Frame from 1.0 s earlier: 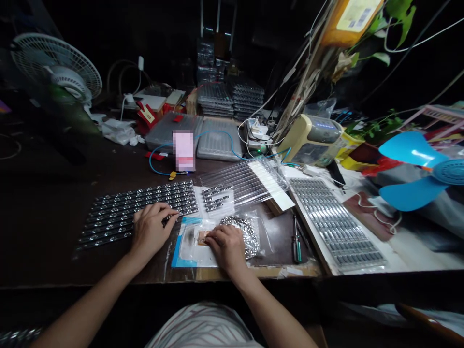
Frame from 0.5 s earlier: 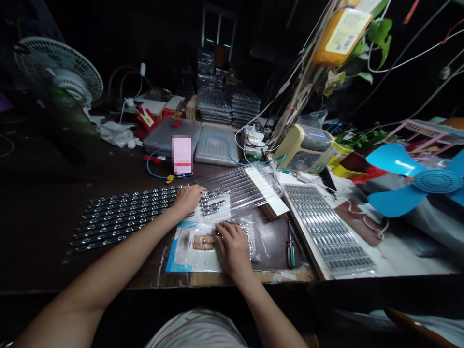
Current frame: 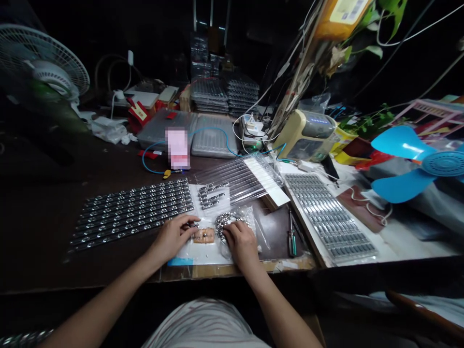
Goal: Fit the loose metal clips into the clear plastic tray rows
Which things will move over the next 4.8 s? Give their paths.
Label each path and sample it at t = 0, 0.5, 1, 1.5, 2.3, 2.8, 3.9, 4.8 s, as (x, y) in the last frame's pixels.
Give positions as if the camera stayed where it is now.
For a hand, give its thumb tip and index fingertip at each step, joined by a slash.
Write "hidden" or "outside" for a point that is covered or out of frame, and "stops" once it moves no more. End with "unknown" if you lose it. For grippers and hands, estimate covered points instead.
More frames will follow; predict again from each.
short metal link strip: (190, 225) (195, 236) (190, 231) (190, 230) (191, 230) (191, 231) (205, 236) (183, 225)
left hand: (197, 226)/(200, 223) (203, 235)/(205, 233) (198, 227)/(201, 226) (197, 228)/(201, 226) (198, 229)/(201, 227) (197, 229)/(201, 227) (212, 235)/(216, 232) (190, 221)/(193, 217)
right hand: (225, 230)/(223, 229) (229, 228)/(223, 222) (216, 231)/(214, 231) (202, 234)/(199, 232) (238, 245)/(238, 245) (237, 215)/(240, 215) (235, 230)/(230, 228) (229, 230)/(222, 229)

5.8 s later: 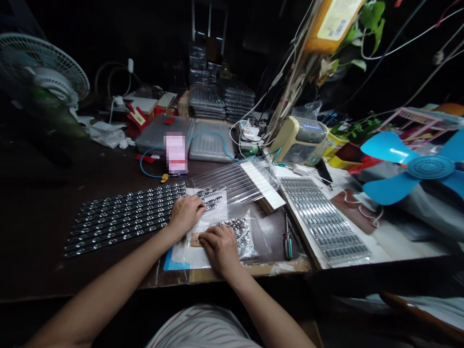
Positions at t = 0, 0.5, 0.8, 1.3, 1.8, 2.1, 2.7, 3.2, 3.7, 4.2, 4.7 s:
short metal link strip: (203, 205) (180, 235) (184, 238) (190, 238) (194, 237) (195, 238) (187, 233) (200, 237) (203, 238) (186, 223) (169, 219)
left hand: (207, 206)/(205, 208) (187, 235)/(193, 233) (188, 239)/(192, 235) (194, 238)/(195, 234) (199, 238)/(200, 235) (199, 237)/(201, 235) (194, 232)/(195, 229) (207, 236)/(210, 233) (208, 237)/(211, 233) (193, 220)/(195, 219) (176, 218)/(177, 217)
right hand: (202, 238)/(200, 236) (222, 234)/(222, 225) (225, 231)/(223, 230) (227, 232)/(224, 230) (226, 232)/(223, 230) (228, 232)/(224, 228) (198, 237)/(201, 236) (221, 233)/(222, 230) (224, 231)/(223, 230) (230, 233)/(225, 232) (206, 236)/(206, 237)

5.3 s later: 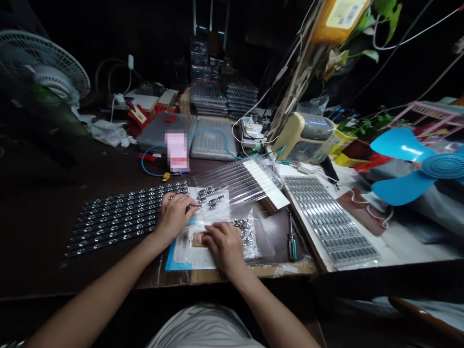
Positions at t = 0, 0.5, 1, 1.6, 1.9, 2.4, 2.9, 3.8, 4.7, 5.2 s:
short metal link strip: (193, 206) (183, 239) (191, 238) (195, 239) (190, 234) (186, 235) (203, 239) (185, 218) hidden hidden
short metal link strip: hidden hidden hidden hidden hidden hidden hidden hidden (199, 198) (182, 232)
left hand: (197, 207)/(196, 208) (189, 240)/(189, 236) (196, 239)/(198, 235) (200, 239)/(202, 236) (198, 234)/(199, 231) (193, 233)/(195, 230) (210, 238)/(212, 236) (190, 215)/(193, 212) (201, 199)/(199, 200) (188, 230)/(186, 232)
right hand: (207, 235)/(206, 228) (223, 233)/(222, 232) (225, 232)/(223, 229) (228, 230)/(224, 227) (213, 236)/(215, 237) (211, 234)/(210, 226) (226, 232)/(223, 231) (228, 234)/(223, 232) (203, 238)/(202, 236) (219, 236)/(218, 225)

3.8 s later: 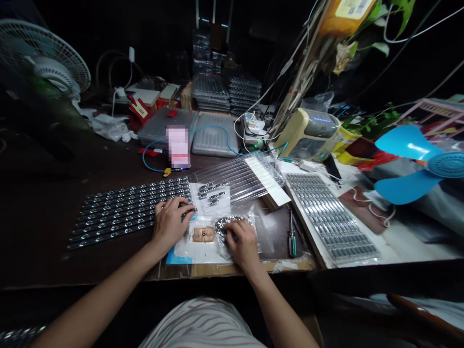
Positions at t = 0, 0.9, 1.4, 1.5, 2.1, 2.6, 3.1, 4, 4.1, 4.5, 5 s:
short metal link strip: hidden (200, 193) (183, 226) (184, 232) (192, 233) (197, 234) (188, 228) (205, 233) (205, 233) (205, 233) (159, 228)
left hand: (191, 210)/(195, 207) (202, 195)/(201, 195) (189, 224)/(188, 226) (187, 231)/(187, 233) (197, 232)/(199, 230) (202, 234)/(204, 231) (194, 226)/(196, 225) (211, 233)/(213, 230) (211, 233)/(213, 230) (209, 230)/(212, 228) (166, 224)/(169, 220)
right hand: (229, 229)/(224, 227) (204, 232)/(203, 231) (220, 231)/(219, 220) (223, 231)/(222, 223) (230, 228)/(225, 225) (231, 227)/(225, 223) (203, 233)/(205, 233) (227, 226)/(226, 228) (227, 226)/(226, 227) (229, 225)/(225, 224) (204, 233)/(206, 234)

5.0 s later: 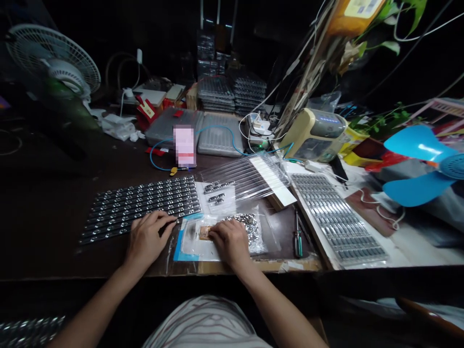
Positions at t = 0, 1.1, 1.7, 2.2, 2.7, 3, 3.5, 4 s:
short metal link strip: hidden (193, 232) (198, 233) (202, 232) (196, 227) (191, 227) (210, 231) (211, 230)
left hand: (174, 222)/(176, 218) (198, 228)/(197, 230) (202, 232)/(204, 230) (208, 232)/(209, 230) (203, 226)/(204, 225) (198, 225)/(199, 222) (216, 231)/(216, 229) (216, 232)/(218, 229)
right hand: (211, 232)/(212, 233) (229, 227)/(228, 228) (235, 227)/(231, 226) (234, 227)/(231, 226) (212, 231)/(214, 232) (211, 231)/(210, 225) (232, 228)/(231, 229) (235, 227)/(233, 228)

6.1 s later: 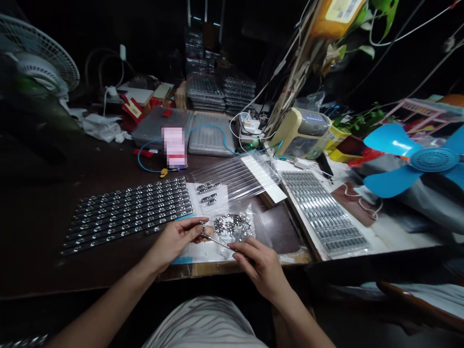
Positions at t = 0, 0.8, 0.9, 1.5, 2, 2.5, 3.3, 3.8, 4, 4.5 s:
green-handled screwdriver: (231, 247) (226, 254) (229, 251) (226, 254) (222, 263) (225, 245) stops
left hand: (206, 226)/(209, 219) (207, 234)/(211, 230) (209, 235)/(212, 231) (207, 235)/(211, 232) (206, 236)/(209, 233) (200, 230)/(202, 225) (199, 226)/(201, 221) stops
right hand: (237, 252)/(229, 247) (223, 260)/(226, 253) (225, 251)/(226, 255) (217, 253)/(222, 255) (215, 272)/(215, 264) (235, 248)/(228, 243) (234, 248)/(234, 239) (237, 241)/(233, 244) (234, 247)/(235, 245) (232, 249)/(232, 236)

